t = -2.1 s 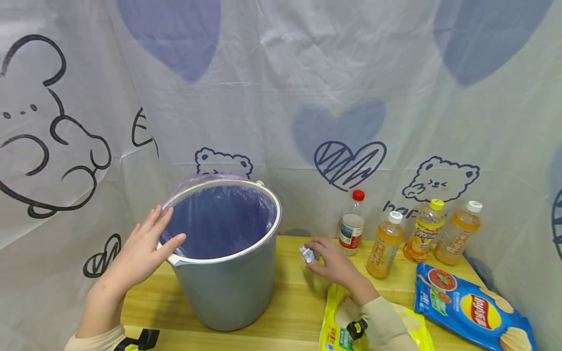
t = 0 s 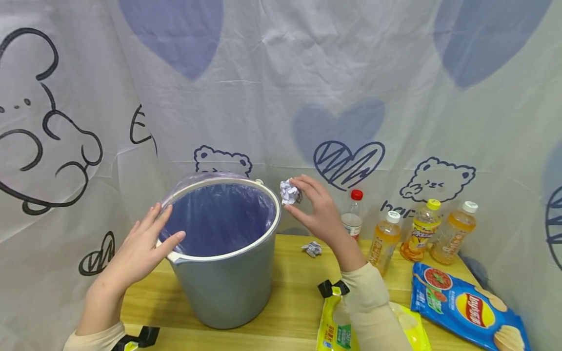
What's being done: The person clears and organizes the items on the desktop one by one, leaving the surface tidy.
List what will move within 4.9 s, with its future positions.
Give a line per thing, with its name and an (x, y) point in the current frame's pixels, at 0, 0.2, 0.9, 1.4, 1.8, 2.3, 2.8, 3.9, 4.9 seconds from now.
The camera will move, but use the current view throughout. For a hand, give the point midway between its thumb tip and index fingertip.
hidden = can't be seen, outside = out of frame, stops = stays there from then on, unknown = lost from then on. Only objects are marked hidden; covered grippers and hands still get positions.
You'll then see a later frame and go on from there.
larger crumpled white paper ball: (290, 192) (280, 186) (251, 171) (238, 170) (234, 174) hidden hidden hidden hidden
right hand: (286, 194) (278, 189) (250, 175) (237, 173) (232, 176) (231, 179) (248, 180) (300, 207) (303, 237)

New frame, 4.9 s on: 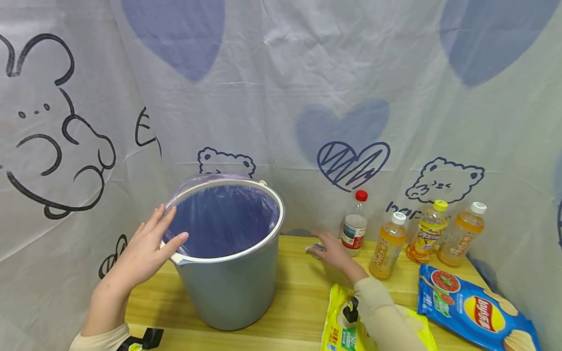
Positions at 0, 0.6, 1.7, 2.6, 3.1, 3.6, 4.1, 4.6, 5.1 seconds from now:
smaller crumpled white paper ball: (315, 249) (314, 249) (319, 253) (319, 254) (321, 249) (324, 239) (323, 226) (317, 205) (302, 193)
right hand: (307, 238) (307, 241) (313, 251) (314, 248) (315, 243) (317, 233) (316, 220) (309, 201) (294, 189)

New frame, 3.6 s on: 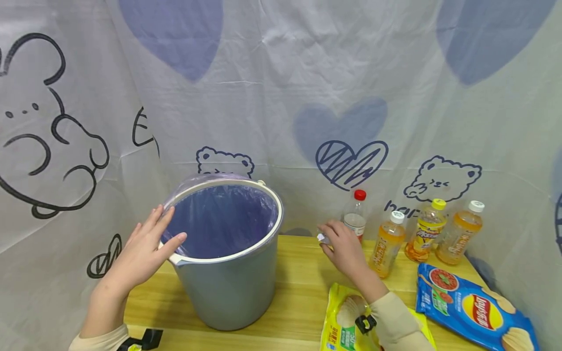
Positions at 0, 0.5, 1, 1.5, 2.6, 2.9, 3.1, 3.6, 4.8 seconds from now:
smaller crumpled white paper ball: (322, 238) (321, 225) (316, 204) (300, 192) (263, 180) (251, 179) (243, 181) (229, 187) (215, 256)
right hand: (316, 232) (314, 219) (307, 200) (292, 189) (256, 179) (245, 178) (238, 179) (224, 185) (227, 193)

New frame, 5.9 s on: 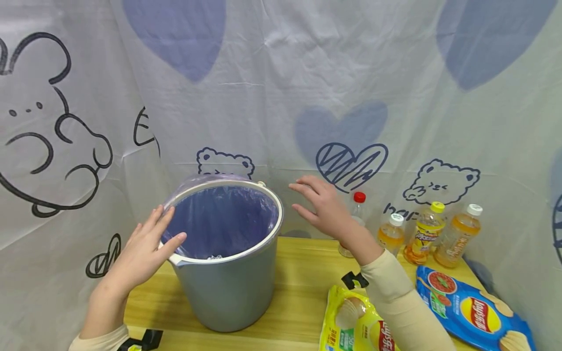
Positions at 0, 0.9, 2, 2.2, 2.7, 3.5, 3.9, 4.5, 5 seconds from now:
right hand: (287, 195) (335, 224) (370, 278) (374, 287) (378, 303) (373, 313) (373, 316) (375, 316) (373, 308)

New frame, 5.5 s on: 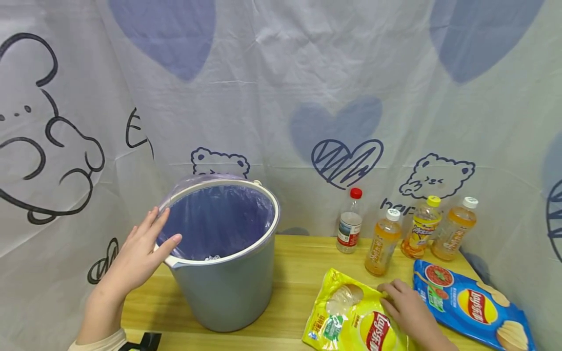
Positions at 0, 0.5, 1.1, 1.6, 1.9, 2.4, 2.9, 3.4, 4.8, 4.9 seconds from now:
yellow Lay's chip bag: (364, 325) (364, 315) (361, 302) (359, 281) (359, 272) (361, 252) (359, 226) (360, 200) (252, 143) (245, 145)
right hand: (370, 291) (369, 278) (362, 266) (360, 254) (360, 245) (363, 228) (366, 204) (374, 176) (287, 119) (278, 122)

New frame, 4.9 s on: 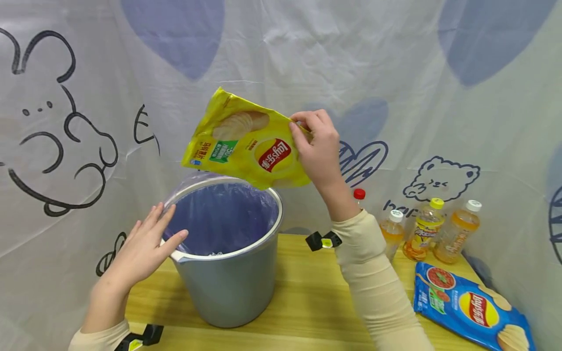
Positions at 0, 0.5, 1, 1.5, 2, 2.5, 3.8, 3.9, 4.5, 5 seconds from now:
yellow Lay's chip bag: (259, 146) (228, 158) (213, 169) (212, 176) (212, 192) (214, 193) (219, 208) (221, 203) (228, 188) (221, 237)
right hand: (289, 125) (260, 137) (248, 150) (248, 163) (243, 173) (246, 177) (242, 177) (244, 175) (255, 166) (248, 174)

